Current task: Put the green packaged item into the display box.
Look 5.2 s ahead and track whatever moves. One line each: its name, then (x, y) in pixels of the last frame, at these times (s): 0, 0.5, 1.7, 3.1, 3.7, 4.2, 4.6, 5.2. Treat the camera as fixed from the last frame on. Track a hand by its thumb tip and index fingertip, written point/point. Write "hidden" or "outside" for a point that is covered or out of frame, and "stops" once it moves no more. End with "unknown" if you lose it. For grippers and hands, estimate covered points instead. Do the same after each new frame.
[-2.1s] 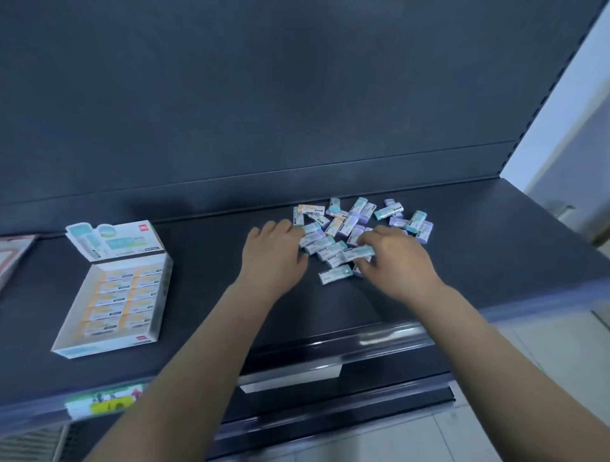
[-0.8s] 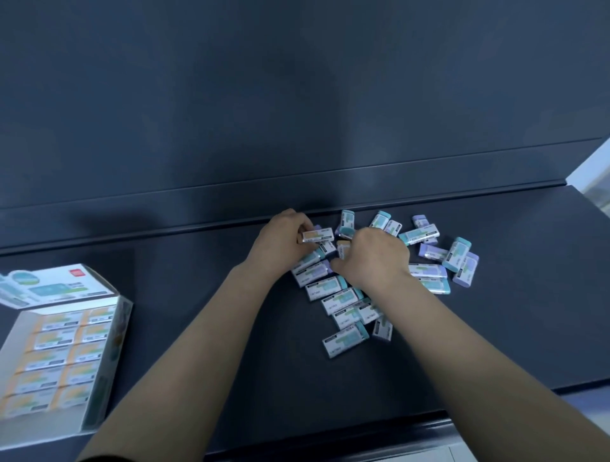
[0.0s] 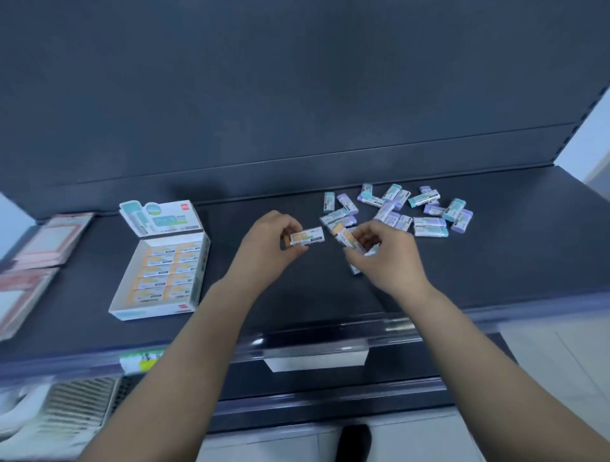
orange packaged eraser: (307, 236) (202, 276) (139, 298) (144, 304) stops
orange packaged eraser: (346, 236) (245, 273) (171, 293) (177, 300) stops
left hand: (304, 247)/(302, 235) (202, 284)/(198, 272) (137, 305)/(145, 290) (149, 282)/(145, 287) (221, 243)/(228, 226) (359, 251)/(360, 231) (395, 243)/(391, 230) (406, 237)/(399, 228)
right hand: (347, 250)/(350, 244) (246, 287)/(247, 279) (167, 299)/(167, 286) (166, 285)/(172, 280) (253, 256)/(266, 241) (412, 269)/(417, 254) (460, 254)/(463, 242) (456, 207)/(462, 205)

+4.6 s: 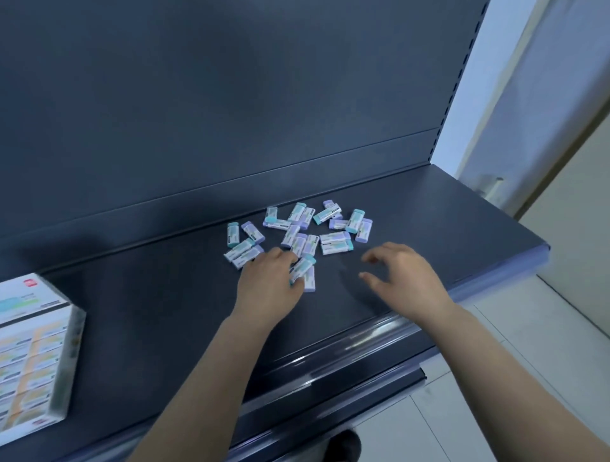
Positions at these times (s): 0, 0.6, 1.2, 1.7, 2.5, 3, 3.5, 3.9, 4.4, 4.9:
blue-green packaged eraser: (302, 268) (303, 266) (317, 247) (321, 257) outside outside outside outside outside outside
blue-green packaged eraser: (356, 221) (355, 220) (351, 219) (343, 220) (208, 399) outside outside outside (17, 328) (39, 326)
left hand: (300, 271)/(295, 257) (312, 261)/(305, 251) (327, 246)/(319, 239) (322, 246)/(314, 250) outside outside outside outside outside outside
right hand: (360, 272)/(363, 258) (354, 220)/(360, 217) (346, 218)/(361, 218) (341, 230)/(348, 219) (217, 409)/(201, 408) outside outside outside (19, 328)/(5, 322) (41, 323)/(43, 318)

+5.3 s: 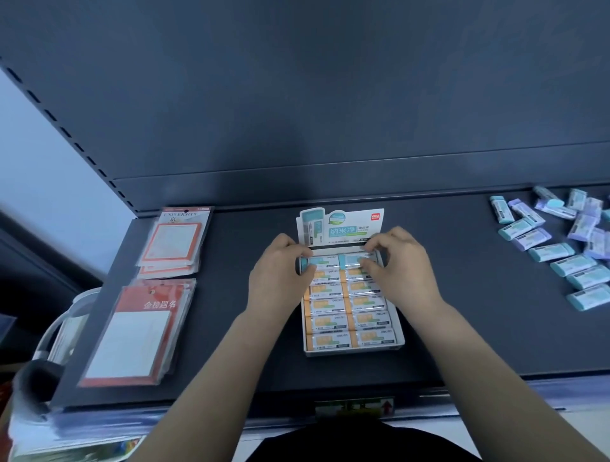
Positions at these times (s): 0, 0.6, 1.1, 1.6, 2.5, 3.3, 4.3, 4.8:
blue-green packaged eraser: (552, 251) (552, 251) (552, 251) (552, 251) (563, 254) (445, 251) (320, 285) (323, 283)
blue-green packaged eraser: (573, 265) (573, 265) (573, 265) (573, 265) (590, 271) (513, 259) (355, 288) (361, 290)
left hand: (313, 259)/(310, 248) (369, 263)/(370, 251) (525, 276)/(513, 254) (569, 263)/(553, 245) (561, 255)/(559, 249) (447, 245)/(445, 225) (325, 284)/(311, 274) (323, 277)/(309, 261)
right hand: (362, 257)/(365, 248) (410, 256)/(413, 249) (568, 281)/(570, 275) (603, 268)/(603, 260) (583, 271)/(603, 266) (498, 248)/(512, 238) (346, 287)/(337, 274) (356, 290)/(345, 264)

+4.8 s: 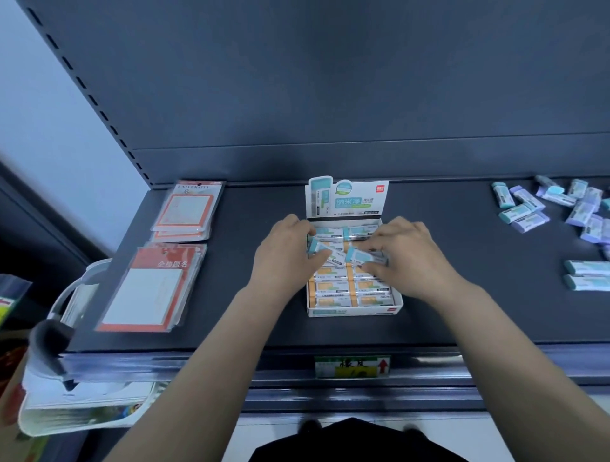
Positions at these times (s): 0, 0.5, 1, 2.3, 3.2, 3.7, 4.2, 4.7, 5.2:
blue-green packaged eraser: (363, 256) (364, 257) (360, 244) stops
blue-green packaged eraser: (588, 283) (588, 283) (588, 283) (588, 283) (545, 263) (431, 228) (327, 236) (327, 250) (331, 257)
blue-green packaged eraser: (588, 268) (588, 268) (588, 268) (592, 268) (571, 246) (484, 236) (378, 243) (366, 244) (369, 253)
left hand: (328, 244)/(315, 230) (329, 257)/(324, 243) (324, 244)/(318, 246) (604, 279)/(583, 263) (560, 270)/(553, 262) (436, 236)/(445, 223) (333, 245)/(326, 219) (327, 246)/(322, 242) (320, 251)/(313, 251)
right hand: (358, 259)/(349, 236) (363, 258)/(352, 237) (367, 246)/(363, 237) outside/(608, 252) (582, 241)/(561, 233) (479, 245)/(495, 230) (367, 251)/(372, 238) (357, 249)/(362, 239) (362, 257)/(367, 249)

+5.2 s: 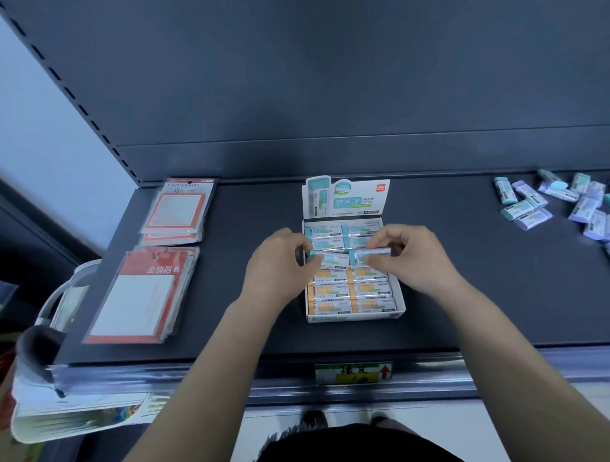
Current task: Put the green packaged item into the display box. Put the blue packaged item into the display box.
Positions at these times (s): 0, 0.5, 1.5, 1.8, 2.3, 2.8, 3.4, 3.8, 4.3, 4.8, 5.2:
blue-green packaged eraser: outside outside outside outside outside outside outside (479, 228) (335, 251) (333, 263) (329, 263)
blue-green packaged eraser: outside outside outside outside outside outside outside (514, 214) (394, 245) (379, 256) (376, 258)
left hand: (318, 253)/(311, 254) (331, 256)/(319, 248) (458, 234)/(440, 230) outside/(601, 229) outside outside outside (484, 230)/(489, 226) (350, 256)/(351, 246) (340, 267)/(345, 247) (331, 265)/(332, 252)
right hand: (363, 259)/(367, 252) (362, 263)/(363, 251) (482, 247)/(482, 242) outside outside outside outside (512, 212)/(519, 204) (394, 242)/(390, 237) (378, 252)/(374, 248) (376, 255)/(372, 249)

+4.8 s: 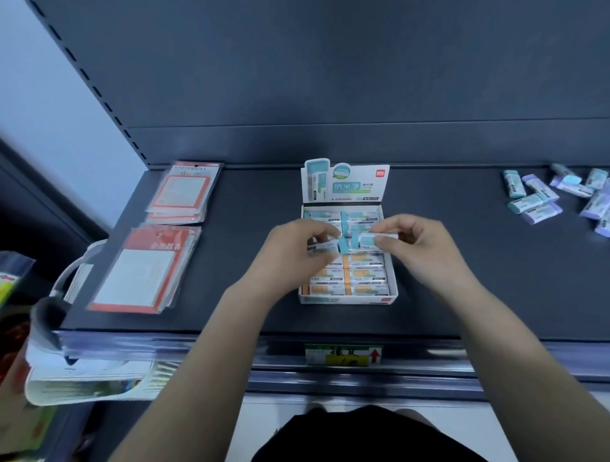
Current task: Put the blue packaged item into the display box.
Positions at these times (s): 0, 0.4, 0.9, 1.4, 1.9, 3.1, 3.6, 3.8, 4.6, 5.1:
blue-green packaged eraser: (329, 246) (324, 245) (324, 260) (326, 260) stops
blue-green packaged eraser: (375, 240) (371, 242) (372, 256) (365, 260) stops
blue-green packaged eraser: (564, 172) (564, 172) (564, 172) (564, 172) (564, 172) (564, 172) (566, 171) (576, 167) (556, 179) (344, 220)
blue-green packaged eraser: (596, 179) (596, 179) (596, 179) (596, 179) (596, 179) (596, 179) (582, 177) (580, 173) (581, 189) (387, 222)
left hand: (335, 249)/(342, 231) (326, 247)/(327, 233) (322, 258)/(314, 243) (326, 260)/(322, 244) (330, 251)/(328, 238) (579, 174)/(558, 168) (570, 170)/(549, 166) (580, 166)/(566, 160) (540, 181)/(556, 156) (340, 220)/(330, 208)
right hand: (374, 236)/(370, 232) (372, 239)/(368, 233) (369, 251)/(364, 247) (364, 256)/(361, 242) (364, 259)/(363, 243) outside (581, 170)/(594, 177) (581, 172)/(592, 176) (573, 181)/(590, 176) (379, 224)/(386, 220)

